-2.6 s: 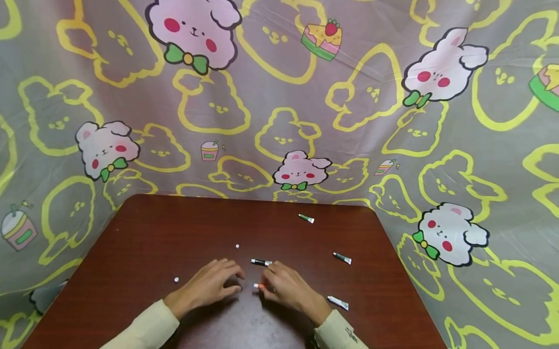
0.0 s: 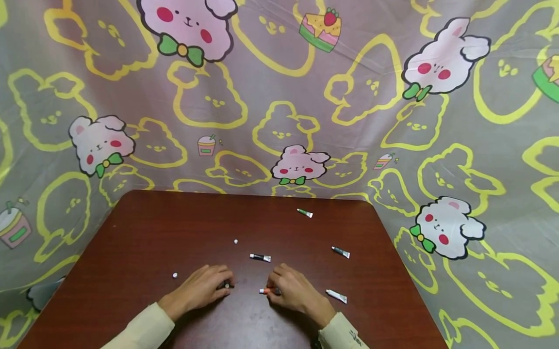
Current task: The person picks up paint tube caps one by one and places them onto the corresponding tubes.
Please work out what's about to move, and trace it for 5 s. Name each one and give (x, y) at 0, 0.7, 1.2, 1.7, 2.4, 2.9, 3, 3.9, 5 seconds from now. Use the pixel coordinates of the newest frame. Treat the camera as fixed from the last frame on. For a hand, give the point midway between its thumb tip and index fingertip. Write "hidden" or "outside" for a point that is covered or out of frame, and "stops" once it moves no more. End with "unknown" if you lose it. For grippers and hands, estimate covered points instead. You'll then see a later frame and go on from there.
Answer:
white paint tube: (336, 296) (336, 296) (336, 296) hidden hidden (333, 292) (333, 292) (336, 292) (330, 282)
small white tube cap: (227, 285) hidden hidden hidden hidden hidden hidden (235, 271) (239, 267)
left hand: (230, 290) (231, 289) (232, 288) (235, 286) (237, 281) (238, 278) (238, 277) (237, 274) (240, 269)
right hand: (268, 293) (275, 290) (289, 287) (304, 285) (322, 286) (326, 293) (325, 293) (331, 295) (329, 284)

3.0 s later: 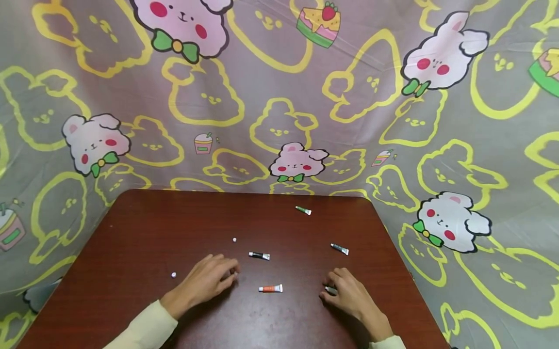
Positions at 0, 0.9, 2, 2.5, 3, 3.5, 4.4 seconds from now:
white paint tube: (332, 290) (336, 290) (329, 281) (319, 271) (308, 265) (302, 263) (288, 265)
small white tube cap: hidden (234, 271) (238, 267) (243, 263) (247, 262) (253, 261) (257, 262)
left hand: (236, 276) (236, 273) (239, 268) (242, 265) (247, 263) (253, 263) (257, 264)
right hand: (324, 291) (330, 293) (329, 282) (319, 273) (309, 267) (302, 265) (288, 267)

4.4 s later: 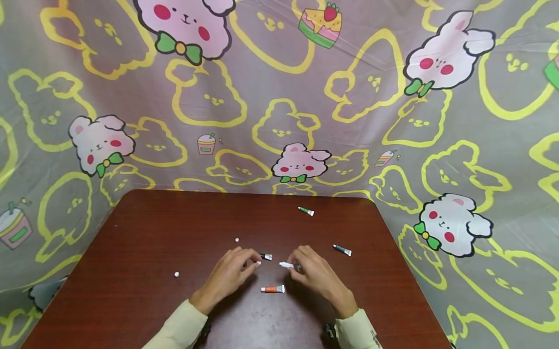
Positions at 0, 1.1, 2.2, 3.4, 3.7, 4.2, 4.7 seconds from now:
white paint tube: (289, 266) (277, 268) stops
right hand: (290, 268) (278, 270) stops

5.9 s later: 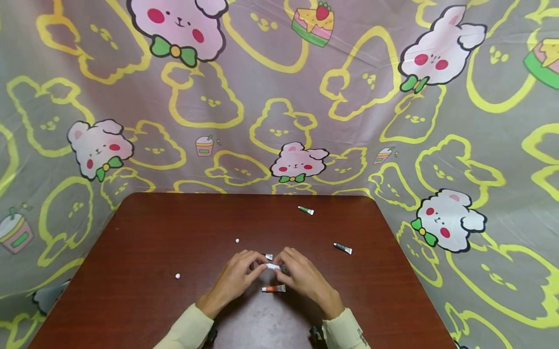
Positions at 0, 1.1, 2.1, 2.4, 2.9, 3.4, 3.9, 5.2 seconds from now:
white paint tube: (274, 267) (275, 266) (271, 268) (270, 268) (265, 269) (260, 270) (256, 272) (251, 274)
small white tube cap: (266, 266) (266, 264) (264, 267) (260, 266) (256, 268) (252, 270) (247, 272) (243, 276)
left hand: (267, 267) (267, 267) (263, 268) (258, 267) (249, 265) (233, 263) (220, 261) (179, 258)
right hand: (275, 269) (276, 268) (271, 271) (270, 270) (266, 271) (262, 272) (257, 273) (251, 276)

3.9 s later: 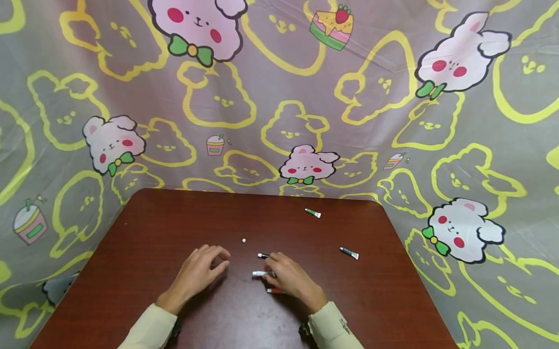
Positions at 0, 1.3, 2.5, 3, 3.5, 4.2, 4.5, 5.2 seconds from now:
left hand: (228, 261) (187, 256) (184, 266) (185, 271) stops
right hand: (264, 275) (258, 278) (283, 267) (302, 259) (318, 253) (331, 251) (334, 250) (339, 249)

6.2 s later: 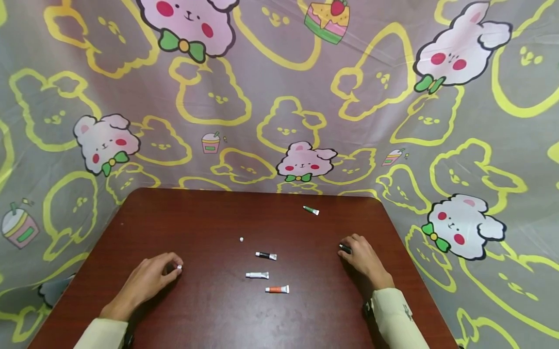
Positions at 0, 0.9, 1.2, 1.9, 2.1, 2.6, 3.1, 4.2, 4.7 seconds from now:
dark teal paint tube: (346, 249) (348, 250) (349, 250) (336, 247) (332, 247) (324, 247) (317, 246) (299, 250) (291, 250)
small white tube cap: (179, 267) (179, 264) (179, 264) (180, 261) (182, 261) (191, 257) (203, 253) (225, 251) (236, 252)
left hand: (180, 269) (182, 266) (183, 265) (183, 263) (185, 262) (192, 257) (204, 253) (226, 252) (236, 253)
right hand: (341, 249) (346, 252) (347, 252) (337, 249) (333, 249) (325, 248) (319, 247) (300, 250) (292, 250)

